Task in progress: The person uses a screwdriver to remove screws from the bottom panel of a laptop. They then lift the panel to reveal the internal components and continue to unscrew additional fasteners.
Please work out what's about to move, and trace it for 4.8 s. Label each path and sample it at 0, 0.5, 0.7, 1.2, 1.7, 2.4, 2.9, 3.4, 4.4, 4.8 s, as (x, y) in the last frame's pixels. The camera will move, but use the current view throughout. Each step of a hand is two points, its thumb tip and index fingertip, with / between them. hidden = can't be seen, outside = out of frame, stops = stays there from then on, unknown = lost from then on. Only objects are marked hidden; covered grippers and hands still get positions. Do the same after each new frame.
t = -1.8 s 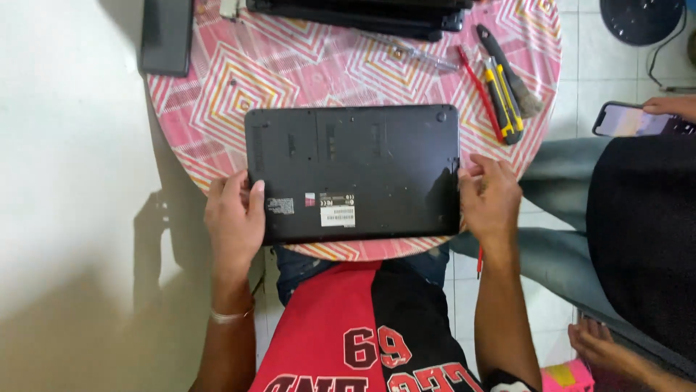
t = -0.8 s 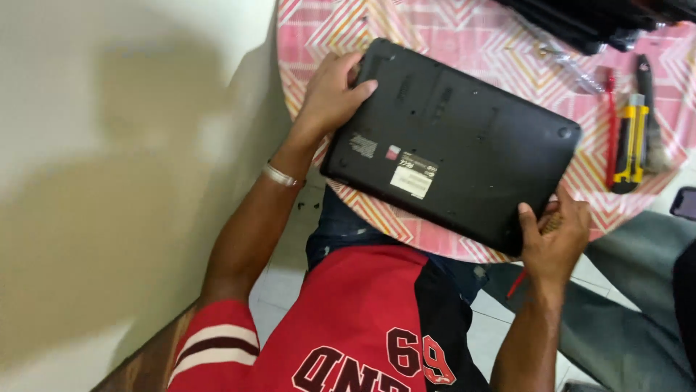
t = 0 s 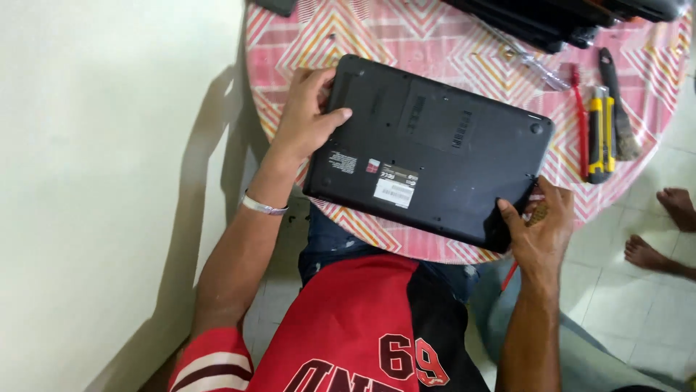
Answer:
black laptop with white label: (428, 154) (411, 160) (413, 159) (407, 155) (422, 159) (419, 157) (430, 160) (421, 158) stops
red screwdriver with amber handle: (529, 234) (527, 294) (536, 313) (533, 232) (530, 247) (536, 236) (676, 124) (539, 31) (480, 67) (468, 61)
left hand: (348, 109)/(340, 72) (340, 133)/(325, 97) (334, 162)/(318, 130) (328, 148)/(315, 129) (389, 131)/(397, 88) (397, 118)/(438, 83) (453, 93)/(471, 80) (450, 89)/(455, 81) (462, 86)/(469, 78) (467, 84)/(468, 82)
right hand: (500, 199)/(534, 174) (491, 223)/(545, 185) (504, 238)/(535, 207) (516, 222)/(530, 211) (512, 224)/(528, 209) (512, 223)/(525, 208) (684, 102)/outside outside/(535, 1) (520, 40)/(492, 16) (503, 39)/outside

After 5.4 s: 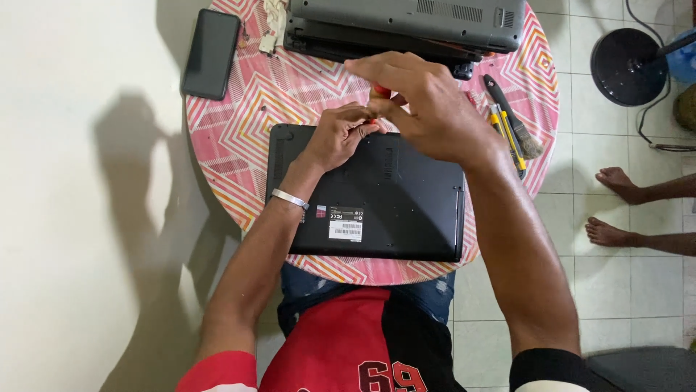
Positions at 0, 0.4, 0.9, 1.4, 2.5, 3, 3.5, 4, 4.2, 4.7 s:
red screwdriver with amber handle: (376, 105) (383, 107) (371, 109) (372, 99) (383, 101) (381, 95) (388, 97) (391, 100) (391, 102) (397, 108)
left hand: (381, 127)/(383, 127) (382, 124)/(390, 129) (373, 125)/(383, 126) (380, 118)/(384, 105) (384, 118)/(382, 114) (388, 115)/(393, 92) (378, 122)/(389, 119) (403, 129)/(386, 126) (396, 128)/(390, 129) (396, 126)/(398, 133)
right hand: (383, 98)/(353, 69) (400, 77)/(369, 69) (388, 103)/(357, 81) (348, 102)/(384, 101) (401, 86)/(372, 77) (380, 82)/(369, 76) (366, 89)/(386, 84) (403, 90)/(381, 66) (415, 82)/(382, 70) (399, 91)/(397, 87)

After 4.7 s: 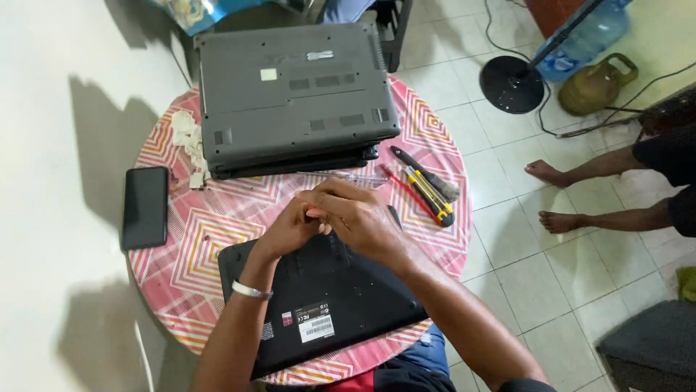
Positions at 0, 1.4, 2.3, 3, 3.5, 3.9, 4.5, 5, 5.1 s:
red screwdriver with amber handle: (316, 215) (310, 207) (313, 200) (300, 221) (301, 215) (308, 212) stops
left hand: (325, 222)/(328, 229) (330, 197)/(334, 195) (328, 201)/(331, 205) (325, 204)/(316, 230) (328, 201)/(321, 230) (330, 208)/(324, 221) (326, 212)/(331, 196) (323, 220)/(312, 200) (324, 220)/(309, 205)
right hand: (308, 211)/(307, 205) (313, 207)/(299, 206) (302, 211)/(307, 189) outside unknown

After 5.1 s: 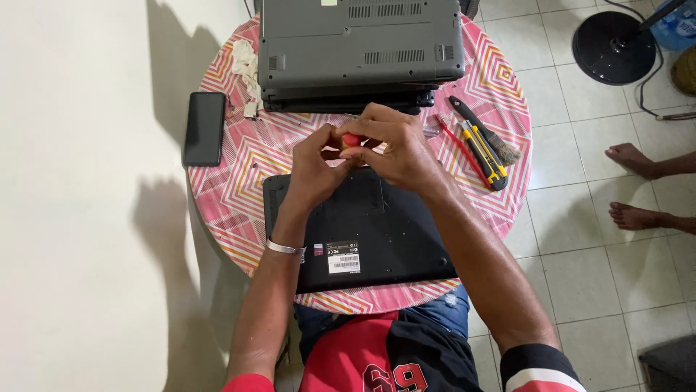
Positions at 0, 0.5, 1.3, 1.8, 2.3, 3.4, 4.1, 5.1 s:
red screwdriver with amber handle: (351, 143) (347, 152) (346, 144) (354, 144) (358, 153) (353, 150) (344, 168) (371, 187)
left hand: (363, 160)/(351, 143) (347, 162)/(352, 146) (353, 158)/(351, 157) (366, 163)/(363, 160) (384, 166)/(380, 159) (371, 176)/(362, 164) (314, 194)/(308, 187) (359, 182)/(371, 184)
right hand: (340, 150)/(343, 131) (346, 143)/(333, 144) (343, 135)/(331, 125) (342, 139)/(342, 123) (357, 142)/(345, 134) (349, 144)/(340, 133) (356, 173)/(353, 170) (373, 189)/(364, 185)

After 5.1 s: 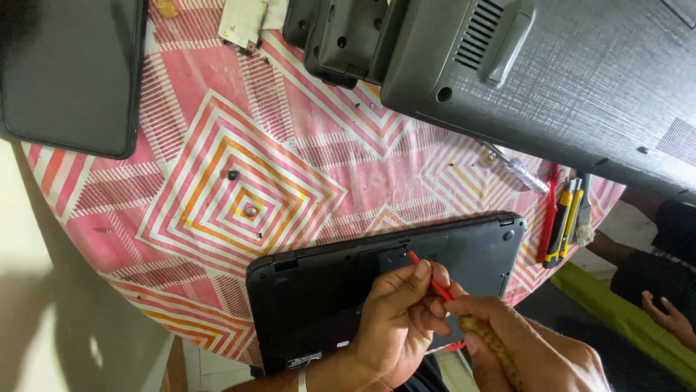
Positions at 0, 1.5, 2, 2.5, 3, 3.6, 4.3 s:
red screwdriver with amber handle: (462, 311) (466, 309) (478, 306) (459, 313) (473, 308) (476, 312) (476, 305)
left hand: (427, 264)/(449, 283) (419, 256)/(437, 271) (424, 263)/(442, 272) (415, 259)/(434, 275) (417, 256)/(444, 269) (419, 256)/(442, 272) (416, 251)/(434, 263)
right hand: (477, 338)/(450, 302) (479, 319)/(457, 297) (475, 330)/(466, 299) (472, 320)/(452, 296) (487, 309)/(462, 310) (490, 321)/(471, 296) (486, 326)/(460, 295)

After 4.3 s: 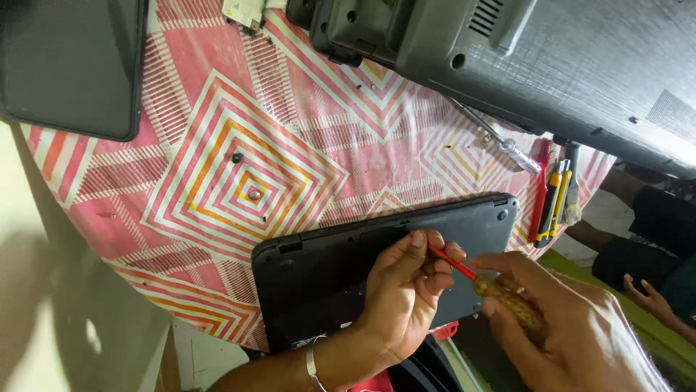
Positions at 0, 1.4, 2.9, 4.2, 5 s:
black laptop with white label: (381, 277) (407, 291) (369, 261) (349, 250) (488, 366)
red screwdriver with amber handle: (482, 283) (514, 305) (525, 307) (562, 302) outside
silver optical drive with black bezel: hidden hidden (499, 314) (521, 304) outside
left hand: (422, 234)/(439, 245) (382, 310)/(427, 272) (306, 382)/(262, 347) (285, 375)/(238, 329) outside/(487, 362)
right hand: (492, 302)/(466, 274) (499, 311)/(519, 302) (505, 320)/(526, 305) (551, 318)/(548, 289) outside

